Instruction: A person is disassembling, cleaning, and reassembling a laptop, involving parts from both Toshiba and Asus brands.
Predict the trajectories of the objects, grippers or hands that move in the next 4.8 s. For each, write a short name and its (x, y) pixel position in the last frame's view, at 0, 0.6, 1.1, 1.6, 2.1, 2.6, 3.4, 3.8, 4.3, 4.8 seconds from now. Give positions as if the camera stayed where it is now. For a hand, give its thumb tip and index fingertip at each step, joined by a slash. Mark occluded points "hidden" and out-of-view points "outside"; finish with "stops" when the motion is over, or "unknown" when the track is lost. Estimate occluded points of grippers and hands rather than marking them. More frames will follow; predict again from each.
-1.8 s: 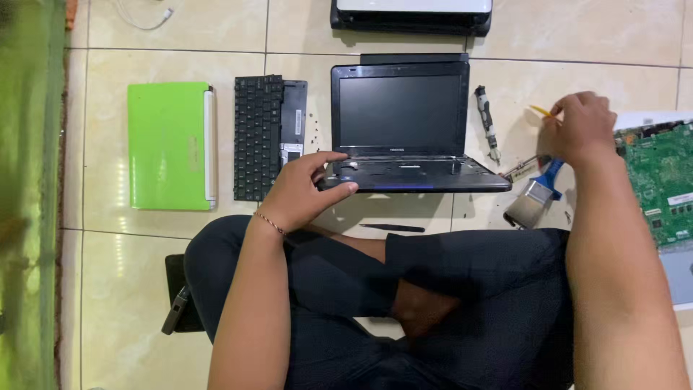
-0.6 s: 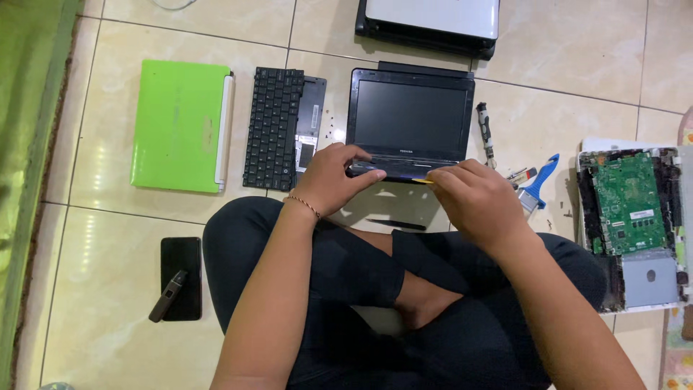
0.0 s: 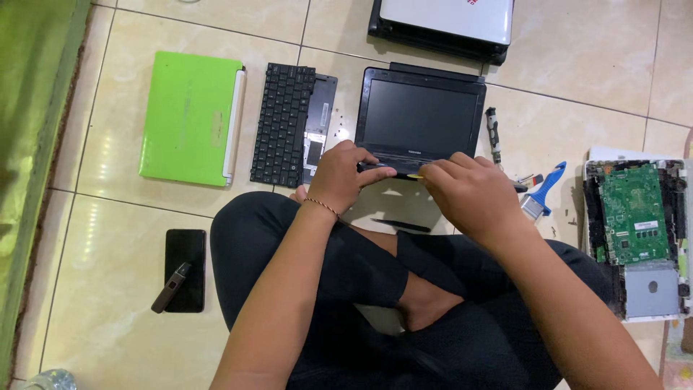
black Toshiba laptop: (419, 135) (425, 137) (444, 142) (457, 138) (462, 133) (466, 133) (465, 131) (461, 132) stops
yellow plastic scraper: (420, 178) (487, 176) (550, 205) (541, 213) (539, 214) (541, 215) (541, 216) (539, 212) (540, 213) (523, 219)
left hand: (394, 173)/(376, 162) (391, 171)/(374, 161) (491, 191)/(487, 188) (501, 187)/(491, 195) (495, 187)/(490, 192) (487, 186)/(488, 183) (485, 190)/(485, 180) (484, 185)/(486, 186) (480, 183)/(486, 184) (501, 187)/(495, 188)
right hand: (426, 182)/(424, 177) (477, 169)/(478, 164) (519, 198)/(530, 192) (514, 201)/(523, 194) (516, 199)/(525, 191) (517, 201)/(527, 195) (516, 200)/(524, 191) (515, 198)/(524, 187) (515, 196)/(528, 189) (510, 195)/(521, 188)

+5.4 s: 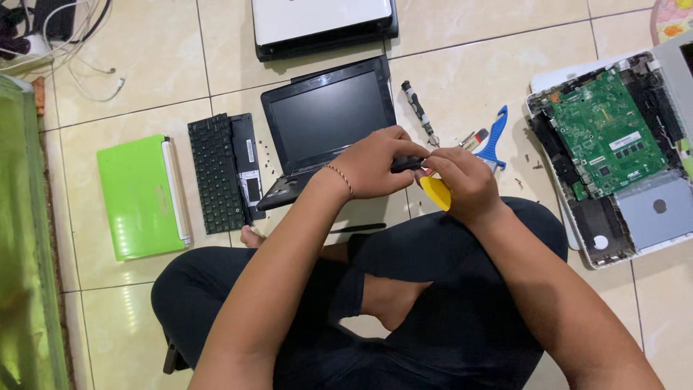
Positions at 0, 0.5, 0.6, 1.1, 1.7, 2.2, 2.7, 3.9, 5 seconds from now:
black Toshiba laptop: (334, 134) (334, 133) (333, 132) (333, 131) (334, 133) (335, 134) (326, 147) (336, 157) (352, 158)
yellow plastic scraper: (435, 193) (436, 191) (436, 190) (439, 191) (437, 189) (442, 165) (436, 145) hidden (468, 116)
left hand: (412, 175)/(427, 158) (416, 174)/(425, 152) (419, 173)/(427, 154) (429, 184)/(429, 164) (423, 174)/(429, 163) (344, 193)/(349, 166) (289, 196)/(285, 178) (284, 178)/(291, 195) (301, 191)/(288, 159)
right hand: (420, 173)/(423, 164) (417, 170)/(421, 162) (416, 170)/(421, 161) (414, 173)/(421, 160) (412, 172)/(422, 161) (430, 166)/(430, 163) (412, 158)/(416, 140) (451, 98)/(462, 93) (407, 123)/(424, 123)

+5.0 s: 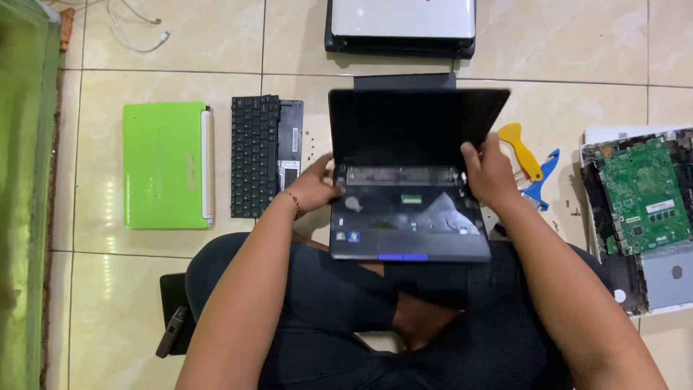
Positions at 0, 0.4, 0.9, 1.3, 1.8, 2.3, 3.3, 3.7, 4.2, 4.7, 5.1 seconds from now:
black Toshiba laptop: (405, 168) (400, 134) stops
blue-handled paintbrush: (536, 191) (536, 191) (536, 191) (536, 191) (536, 191) (536, 191) (558, 180) (447, 162) (502, 149) (503, 139) (497, 149)
left hand: (346, 192)/(334, 155) (326, 112)/(334, 105) (326, 120)/(333, 135) (330, 122)/(339, 133) (329, 121)/(330, 130) (386, 176)/(387, 163) (365, 228)/(361, 201) (352, 197)/(348, 155) (348, 210)/(351, 160) stops
right hand: (465, 145)/(480, 148) (472, 108)/(467, 108) (463, 114)/(457, 119) (471, 115)/(464, 116) (458, 119)/(464, 125) (413, 166)/(419, 160) (536, 181)/(578, 162) (425, 168)/(437, 158) (491, 161)/(493, 159) (489, 137)/(493, 134) (491, 147)/(488, 139)

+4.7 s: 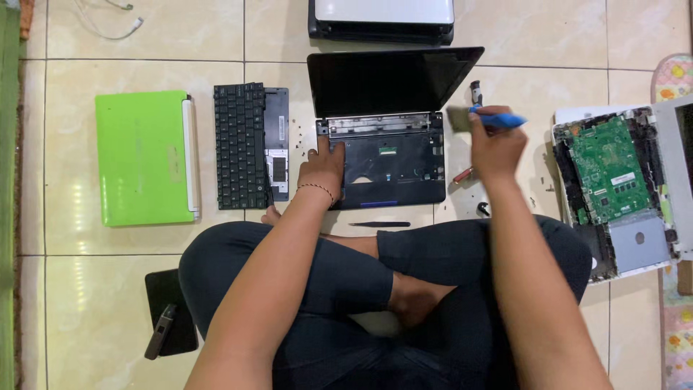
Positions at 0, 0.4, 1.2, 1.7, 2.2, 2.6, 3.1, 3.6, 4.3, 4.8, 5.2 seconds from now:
blue-handled paintbrush: (484, 119) (479, 129) (385, 153) (467, 133) (422, 126) (330, 125) (325, 155) (406, 135) (475, 138) (448, 156) (441, 129)
left hand: (340, 200)/(338, 148) (338, 198)/(340, 146) (330, 188)/(342, 144) (332, 187)/(339, 145) (333, 186)/(341, 150) (350, 181)/(339, 165) (364, 211)/(365, 189) (362, 210)/(371, 186) (327, 182)/(338, 155) (327, 187)/(338, 158) (331, 180)/(336, 154)
right hand: (470, 119)/(474, 116) (472, 129)/(469, 121) (380, 157)/(373, 154) (464, 137)/(457, 129) (422, 133)/(419, 124) (326, 128)/(318, 124) (313, 167)/(319, 162) (395, 138)/(395, 132) (465, 148)/(469, 142) (437, 155)/(438, 151) (438, 129)/(437, 125)

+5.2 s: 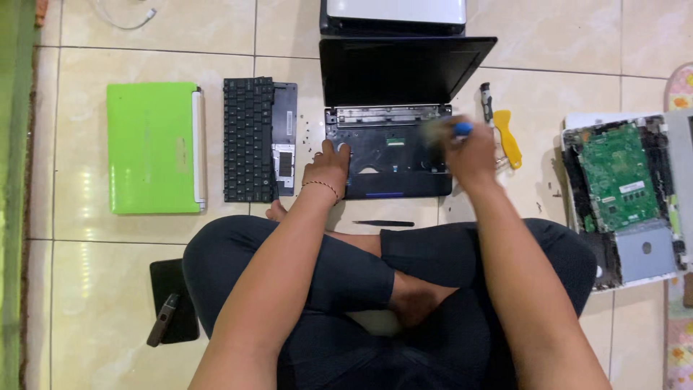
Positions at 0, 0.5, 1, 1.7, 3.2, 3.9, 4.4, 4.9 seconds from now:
black Toshiba laptop: (391, 115) (391, 115) (391, 115) (391, 115) (391, 115) (391, 115) (392, 130) (391, 136)
blue-handled paintbrush: (450, 130) (363, 125) (451, 121) (407, 96) (542, 129) (524, 171) stops
left hand: (337, 177)/(343, 151) (330, 186)/(347, 141) (332, 189)/(349, 139) (337, 185)/(349, 140) (321, 186)/(350, 138) (332, 169)/(331, 128) (329, 173)/(322, 147) (333, 173)/(323, 156)
right hand: (448, 130)/(446, 126) (359, 133)/(352, 127) (449, 118)/(445, 117) (401, 97)/(399, 101) (527, 133)/(542, 119) (471, 158)/(474, 148) (440, 167)/(453, 151) (430, 147)/(451, 136)

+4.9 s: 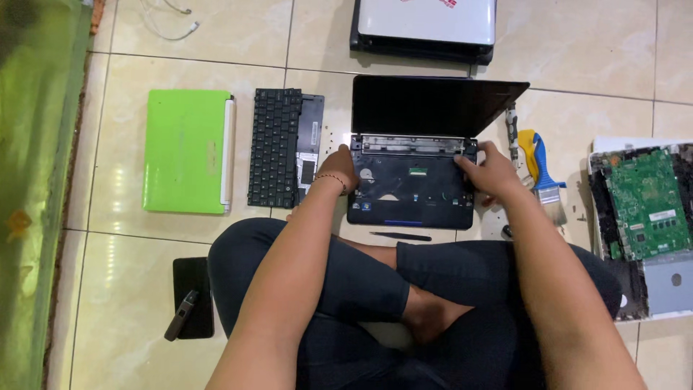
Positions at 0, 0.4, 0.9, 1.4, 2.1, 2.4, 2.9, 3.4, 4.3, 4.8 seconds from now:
black Toshiba laptop: (416, 146) (453, 126) (518, 65) (425, 117) (411, 131) stops
black laptop keyboard: (274, 147) (274, 147) (274, 147) (274, 147) (274, 147) (274, 147) (274, 147) (274, 147) (273, 135) (301, 95)
left hand: (356, 180)/(347, 162) (384, 155)/(379, 127) (418, 67)/(421, 40) (369, 117)/(360, 115) (356, 145)/(349, 154) (354, 144)/(344, 151) (357, 144)/(341, 150) (318, 132)/(321, 133) (288, 167)/(238, 132) (311, 150)/(256, 66)
right hand: (454, 159)/(476, 149) (517, 124)/(526, 114) (603, 78)/(598, 82) (486, 129)/(487, 117) (464, 140)/(469, 131) (458, 146)/(467, 140) (459, 144)/(470, 135) (446, 145)/(456, 138) (293, 126)/(309, 106) (338, 113)/(351, 96)

